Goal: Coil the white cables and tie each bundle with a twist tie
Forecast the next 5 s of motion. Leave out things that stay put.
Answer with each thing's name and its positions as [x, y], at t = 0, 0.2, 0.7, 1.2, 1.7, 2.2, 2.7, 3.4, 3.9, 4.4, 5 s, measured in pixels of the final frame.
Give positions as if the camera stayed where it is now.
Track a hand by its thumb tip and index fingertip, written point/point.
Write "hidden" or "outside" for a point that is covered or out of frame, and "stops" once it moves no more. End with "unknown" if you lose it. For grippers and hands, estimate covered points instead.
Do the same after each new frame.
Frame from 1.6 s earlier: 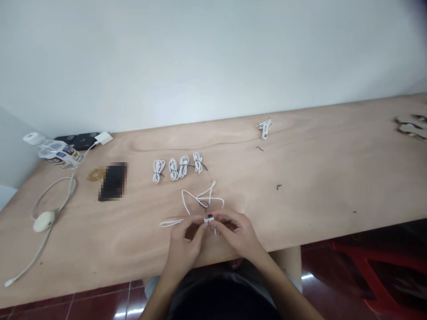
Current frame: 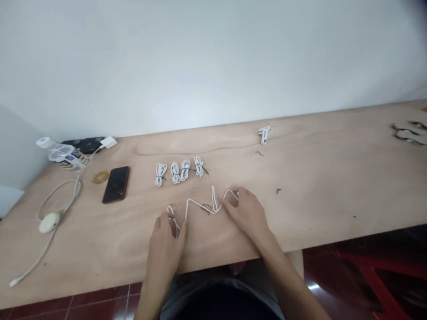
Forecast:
white cable: [204, 207] [203, 210] [206, 201] [215, 203] [220, 198] [216, 197] [221, 202] [226, 205] [221, 207] [219, 214] [218, 236]
left hand: [184, 221]/[176, 219] [182, 221]/[179, 221] [179, 218]/[180, 219] [191, 219]/[194, 221] [195, 219]/[199, 225] [200, 215]/[202, 221] [216, 218]/[223, 211] [215, 212]/[214, 209] [215, 213]/[214, 202] [218, 223]/[221, 209] [221, 227]/[219, 247]
right hand: [225, 199]/[233, 196] [229, 197]/[231, 198] [238, 187]/[235, 188] [229, 186]/[234, 196] [247, 176]/[243, 184] [214, 198]/[216, 198] [213, 193]/[213, 195] [214, 194]/[211, 200] [219, 194]/[207, 204] [215, 201]/[207, 199] [223, 216]/[226, 230]

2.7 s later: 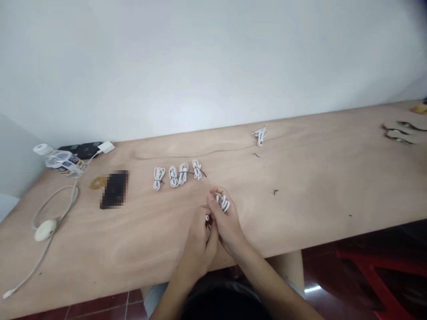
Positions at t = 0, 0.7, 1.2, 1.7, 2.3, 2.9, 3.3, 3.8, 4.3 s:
white cable: [220, 204] [224, 208] [219, 210] [218, 217] [217, 239] [214, 226] [200, 209] [192, 203] [207, 213]
black twist tie: [202, 213] [202, 213] [202, 213] [202, 213] [202, 213] [202, 213] [212, 207] [210, 213] [211, 224]
left hand: [215, 221]/[221, 213] [213, 214]/[213, 212] [213, 216]/[212, 204] [217, 226]/[219, 211] [219, 230]/[218, 250] [217, 230]/[225, 221] [198, 219]/[204, 226] [191, 213]/[197, 222] [202, 223]/[211, 223]
right hand: [210, 196]/[211, 197] [212, 196]/[209, 203] [217, 197]/[206, 207] [214, 204]/[205, 202] [222, 219]/[225, 232] [216, 213]/[225, 228] [219, 209]/[214, 208] [216, 210]/[216, 219] [211, 215]/[213, 226]

